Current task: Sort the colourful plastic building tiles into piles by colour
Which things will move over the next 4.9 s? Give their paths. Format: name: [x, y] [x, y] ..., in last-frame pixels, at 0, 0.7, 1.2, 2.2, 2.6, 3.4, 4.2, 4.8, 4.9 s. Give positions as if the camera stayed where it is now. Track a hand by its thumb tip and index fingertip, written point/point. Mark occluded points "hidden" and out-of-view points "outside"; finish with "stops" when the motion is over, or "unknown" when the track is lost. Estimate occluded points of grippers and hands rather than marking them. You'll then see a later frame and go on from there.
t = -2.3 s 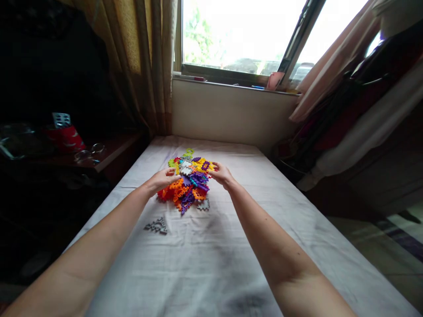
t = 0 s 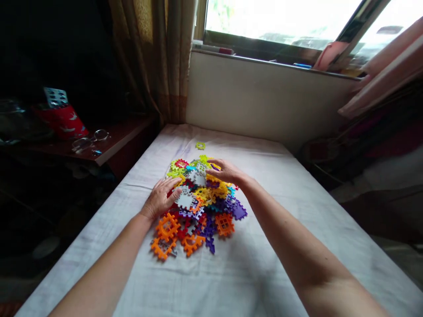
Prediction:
purple square tile: hidden hidden [245, 235] [290, 226] [294, 234] [294, 234] hidden hidden hidden
solid purple square tile: hidden hidden hidden [198, 218] [198, 218] [216, 216] [292, 225] stops
orange window tile: [224, 225] [224, 225] [224, 225] [224, 225] [224, 225] [224, 225] [224, 225] [238, 227] [237, 228]
left hand: [181, 190]/[182, 181] [188, 225]/[185, 207] [188, 225]/[187, 206] [177, 219]/[177, 210] [181, 220]/[181, 210] [180, 221]/[181, 211] [198, 247]/[201, 226] [179, 225]/[183, 213] [177, 224]/[184, 213]
right hand: [205, 172]/[205, 164] [201, 226]/[197, 215] [233, 223]/[227, 221] [283, 216]/[281, 208] [203, 229]/[204, 215] [221, 215]/[216, 210] [264, 215]/[258, 208] [246, 231]/[241, 220] [245, 232]/[242, 221]

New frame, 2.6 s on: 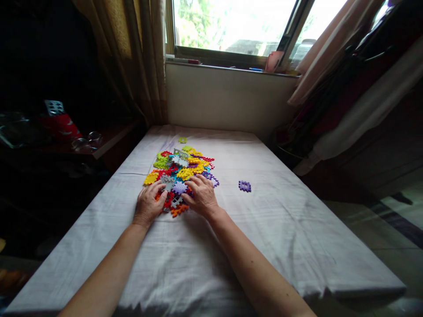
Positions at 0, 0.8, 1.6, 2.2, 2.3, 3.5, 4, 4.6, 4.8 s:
solid purple square tile: [179, 188] [190, 182] [249, 185] [249, 185] [249, 185] hidden hidden hidden hidden
purple openwork tile: hidden hidden hidden [193, 195] [193, 195] [247, 184] stops
orange window tile: [199, 191] [199, 191] [199, 191] [211, 191] stops
left hand: [166, 191]/[166, 185] [166, 191]/[166, 186] [181, 207]/[182, 194] [165, 194]/[168, 187] [163, 193]/[168, 187] [168, 199]/[168, 198] [169, 201]/[169, 203] [173, 198]/[174, 200] [178, 202]/[179, 199]
right hand: [183, 194]/[184, 184] [194, 180]/[192, 180] [227, 179]/[224, 177] [217, 194]/[214, 188] [217, 195]/[214, 188] [249, 185]/[249, 183] [232, 184]/[229, 182] [190, 198]/[187, 190] [190, 197]/[190, 195]

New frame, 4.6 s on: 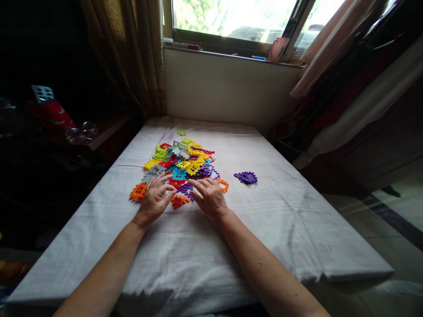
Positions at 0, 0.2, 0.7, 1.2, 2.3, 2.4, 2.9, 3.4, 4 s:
purple toothed tile: [186, 188] [190, 190] [250, 173] [248, 176] hidden hidden hidden hidden hidden
purple triangular tile: [190, 191] [190, 191] [190, 191] [190, 191] [248, 174] [248, 174] hidden hidden hidden
left hand: [174, 190]/[175, 192] [179, 193]/[180, 192] [185, 203]/[188, 199] [184, 202]/[189, 198] [177, 196]/[181, 194] [177, 196]/[181, 194] [177, 196]/[181, 193] [195, 183]/[197, 176] [167, 175]/[168, 168]
right hand: [190, 190]/[187, 182] [191, 189]/[190, 187] [254, 173]/[259, 169] [220, 178]/[216, 177] [253, 174]/[253, 174] [249, 175]/[252, 174] [242, 173]/[243, 167] [206, 171]/[204, 167] [203, 165]/[201, 165]

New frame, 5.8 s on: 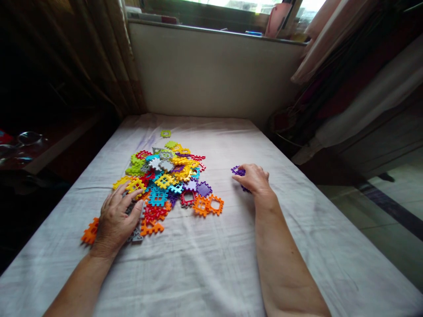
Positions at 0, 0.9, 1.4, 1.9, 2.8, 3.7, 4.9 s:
solid purple square tile: [204, 189] [220, 181] [256, 178] [256, 174] hidden hidden hidden
small purple toothed tile: [190, 185] [190, 185] [190, 185] [190, 185] [253, 173] [255, 173] hidden
purple toothed tile: hidden hidden hidden hidden [183, 156] [181, 154] [243, 170]
right hand: [234, 175]/[237, 170] [227, 177]/[224, 178] [262, 171]/[261, 172] [196, 187]/[196, 185] [257, 174]/[257, 175] [187, 156]/[185, 156] [188, 172]/[187, 168]

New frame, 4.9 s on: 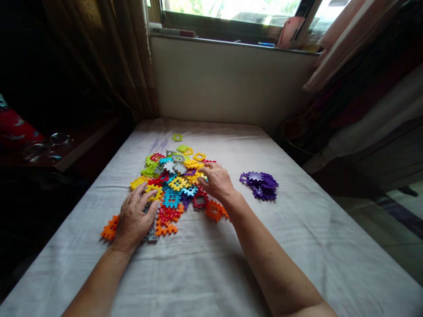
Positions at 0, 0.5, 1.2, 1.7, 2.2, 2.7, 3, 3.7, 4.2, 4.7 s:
purple openwork tile: hidden [189, 178] [258, 177] [266, 182] hidden hidden hidden hidden hidden hidden
purple square tile: hidden hidden [186, 200] [186, 200] [185, 197] [205, 190] [249, 179] hidden hidden hidden
purple frame tile: hidden hidden hidden hidden hidden [185, 195] [185, 195] [185, 195] [187, 190] [256, 181]
right hand: [200, 176]/[199, 172] [191, 179]/[190, 179] [263, 171]/[261, 172] [211, 181]/[209, 183] [188, 203]/[190, 201] [213, 185]/[209, 189] [254, 174]/[249, 174] [192, 192]/[192, 193] [187, 192]/[186, 192] [254, 183]/[256, 179]

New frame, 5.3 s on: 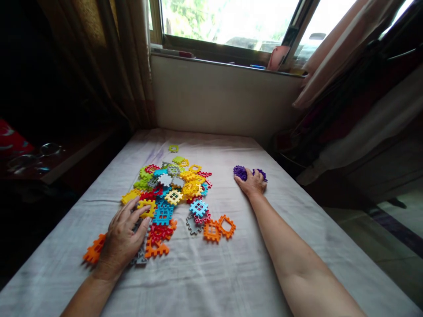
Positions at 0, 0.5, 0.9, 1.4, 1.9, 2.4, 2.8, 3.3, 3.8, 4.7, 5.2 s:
heap of mixed-colour plastic tiles: [167, 200] [167, 200] [167, 200] [161, 206] [163, 209] [166, 213] stops
bunch of purple tiles: [249, 175] [247, 160] [250, 163] stops
orange frame tile: [226, 226] [226, 226] [226, 226] [226, 226] [226, 226] [226, 226] [210, 227] [216, 220] [241, 211] hidden hidden
orange window tile: [212, 232] [212, 232] [212, 232] [193, 230] [199, 240] [199, 240] [199, 240] [199, 240] [199, 240] [228, 214] [241, 219]
left hand: [146, 218]/[149, 207] [147, 219]/[150, 208] [144, 214]/[146, 204] [96, 205]/[107, 197] unknown
right hand: [236, 176]/[245, 169] [236, 159]/[245, 154] [220, 192]/[219, 180] [187, 222]/[190, 204] [214, 211]/[209, 207] [206, 217]/[204, 210] [205, 228]/[209, 212] [211, 223]/[211, 209] [238, 212]/[239, 203] [222, 218]/[224, 207] [231, 212]/[229, 206]

